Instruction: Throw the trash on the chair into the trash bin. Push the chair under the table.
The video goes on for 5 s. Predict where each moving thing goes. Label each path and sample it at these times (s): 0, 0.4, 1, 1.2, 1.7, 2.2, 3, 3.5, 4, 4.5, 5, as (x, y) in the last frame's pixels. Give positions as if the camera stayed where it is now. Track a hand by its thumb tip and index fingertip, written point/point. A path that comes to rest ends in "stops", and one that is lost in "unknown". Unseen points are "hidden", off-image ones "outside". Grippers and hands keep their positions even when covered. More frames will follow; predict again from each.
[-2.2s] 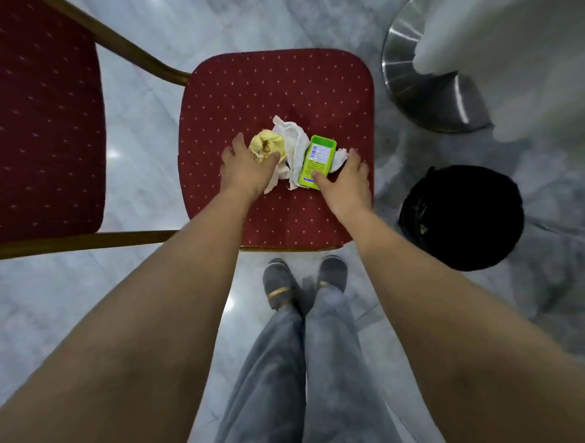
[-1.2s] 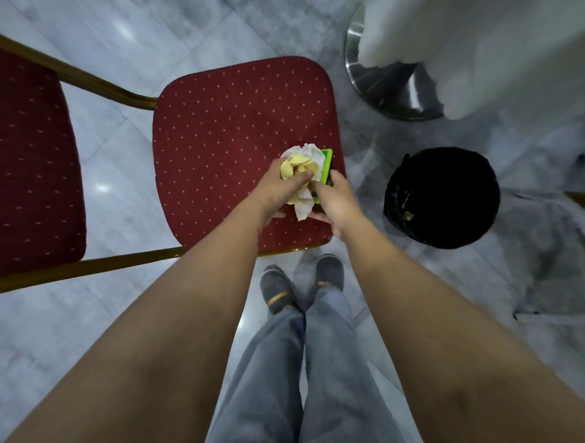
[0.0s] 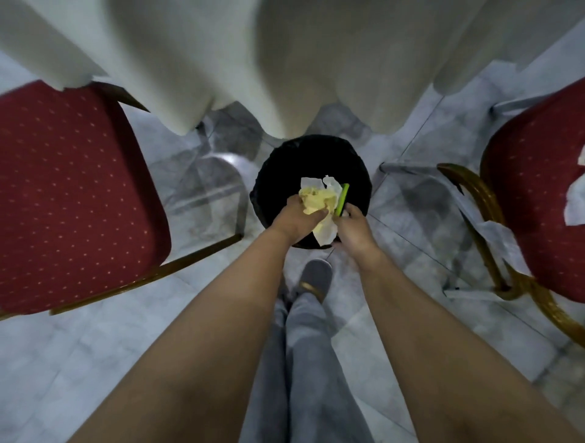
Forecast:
crumpled yellow and white tissues: (319, 203) (306, 195) (306, 195) (306, 195) (306, 195) (306, 195) (306, 195) hidden hidden hidden hidden
white tissue with yellow paper wad: (577, 194) (577, 194) (577, 194) (577, 194) (577, 194) (537, 168) (348, 194) (300, 198) (304, 188) stops
clear Sprite bottle: hidden hidden outside outside outside outside (386, 208) (325, 208) (320, 206) stops
left hand: (327, 210)/(300, 198) (328, 212)/(302, 197) (470, 206)/(432, 172) (559, 198)/(510, 159) outside outside/(582, 174) (397, 216)/(373, 209) (318, 207)/(294, 196) (311, 209)/(286, 188) (237, 268)/(195, 224) outside
right hand: (329, 217)/(330, 207) (353, 223)/(361, 210) (515, 228)/(552, 216) outside outside outside (388, 234)/(403, 228) (322, 219)/(338, 215) (326, 219)/(344, 211) (309, 266)/(334, 220) outside

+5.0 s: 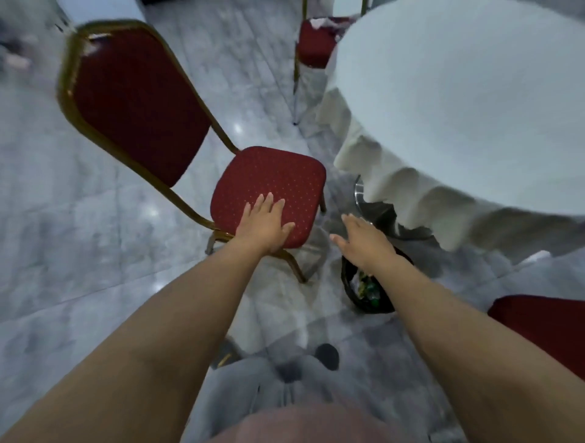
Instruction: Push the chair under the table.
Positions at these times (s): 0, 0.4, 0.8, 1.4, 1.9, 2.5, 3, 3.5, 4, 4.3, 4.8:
red chair with gold frame: (268, 192) (268, 192) (268, 192) (268, 192) (268, 192) (261, 192) (248, 192) (232, 204) (215, 203) (207, 199) (201, 193)
left hand: (291, 219)/(280, 195) (170, 174)/(163, 148) (92, 122)/(87, 100) (58, 37)/(59, 21) (93, 20)/(110, 13) (103, 16)/(123, 13) (76, 36)/(97, 31) (36, 80)/(62, 73) (2, 117)/(34, 103) (11, 114)/(49, 106) (38, 109)/(73, 120)
right hand: (332, 234)/(344, 215) (215, 194)/(235, 176) (137, 159)/(158, 146) (66, 78)/(92, 67) (55, 66)/(82, 54) (62, 69)/(81, 49) (45, 99)/(59, 72) (22, 152)/(32, 123) outside/(23, 162) outside/(34, 152) (2, 160)/(51, 159)

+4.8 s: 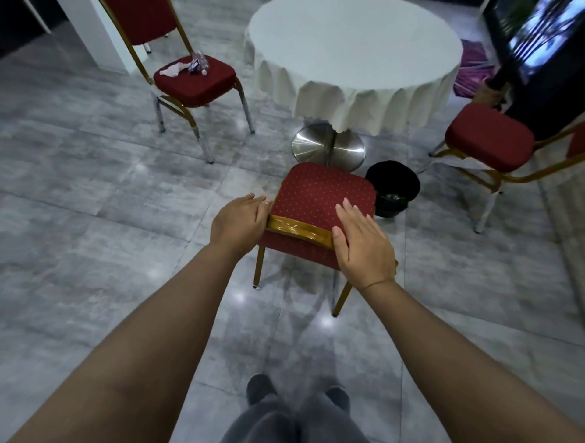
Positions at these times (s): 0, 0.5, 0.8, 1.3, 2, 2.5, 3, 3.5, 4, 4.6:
red chair with gold frame: (322, 205) (317, 204) (316, 201) (320, 167) (323, 149) (323, 146) (318, 143) (318, 169) stops
left hand: (264, 200)/(267, 199) (292, 216)/(289, 219) (292, 210)/(290, 209) (295, 136)/(292, 130) (290, 86)/(288, 75) (291, 74)/(289, 65) (291, 68)/(290, 62) (351, 68)/(347, 63) (481, 107)/(477, 96) outside
right hand: (337, 226)/(339, 206) (377, 222)/(369, 209) (378, 218)/(372, 202) (364, 143)/(368, 132) (348, 90)/(354, 87) (349, 79)/(354, 76) (346, 75)/(351, 70) (396, 105)/(409, 98) (518, 140)/(530, 136) outside

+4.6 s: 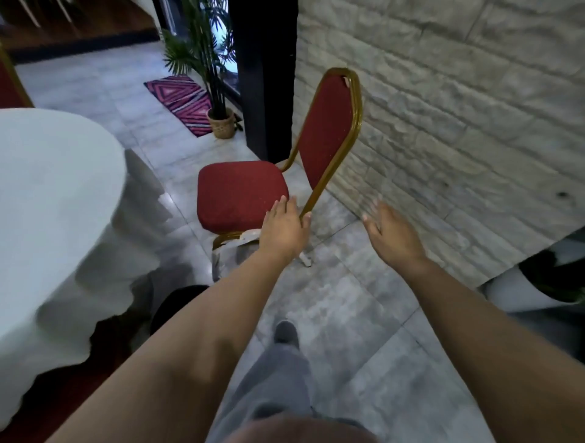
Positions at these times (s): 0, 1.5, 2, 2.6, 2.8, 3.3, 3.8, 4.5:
red chair with gold frame and white wrap: (242, 195) (242, 195) (242, 193) (228, 193) (223, 194) (220, 192) (216, 192) (206, 196)
left hand: (306, 212)/(291, 196) (364, 109)/(346, 93) (360, 109)/(345, 90) (340, 102)/(325, 85) (334, 98)/(318, 82) (326, 90)/(310, 76) (314, 84)/(299, 69) (298, 66)/(279, 67)
right hand: (364, 215)/(375, 199) (343, 72)/(341, 61) (340, 69)/(335, 61) (318, 64)/(312, 56) (310, 63)/(304, 55) (301, 56)/(292, 54) (287, 51)/(278, 50) (270, 52)/(260, 52)

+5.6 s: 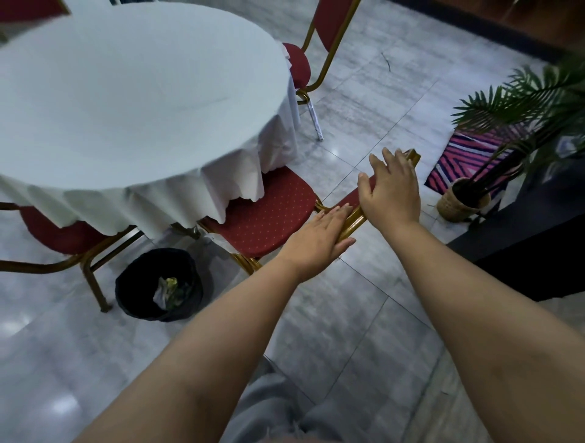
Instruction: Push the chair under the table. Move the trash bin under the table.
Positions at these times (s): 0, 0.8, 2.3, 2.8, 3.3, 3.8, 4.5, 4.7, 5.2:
black lined trash bin: (159, 284) (159, 284) (159, 284) (159, 284) (158, 283) (156, 296) (153, 351) (177, 359) (312, 354)
left hand: (354, 234)/(349, 200) (336, 214)/(332, 185) (90, 307)/(75, 304) (124, 294)/(113, 300) (123, 289)/(125, 303) (99, 294)/(109, 311) (86, 313)/(100, 326) (120, 307)/(130, 322) (272, 292)/(268, 304)
right hand: (364, 172)/(375, 156) (345, 154)/(352, 141) (144, 284)/(154, 264) (172, 278)/(181, 264) (175, 271)/(187, 261) (181, 280)/(197, 278) (209, 346)/(222, 349) (238, 362)/(245, 369) (377, 381)/(375, 385)

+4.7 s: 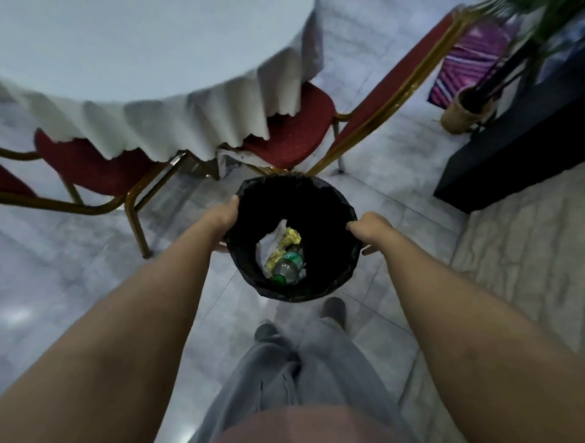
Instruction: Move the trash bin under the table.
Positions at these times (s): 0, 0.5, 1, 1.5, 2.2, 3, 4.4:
black lined trash bin: (292, 237) (411, 216) (476, 174) (497, 103) (467, 28) outside outside
left hand: (239, 194)/(240, 214) (373, 164)/(360, 184) (448, 119)/(427, 142) (469, 53)/(440, 78) outside/(414, 22) outside outside
right hand: (352, 227)/(356, 234) (470, 222)/(464, 230) (533, 177)/(526, 181) (545, 108)/(554, 113) (502, 19)/(509, 17) outside outside

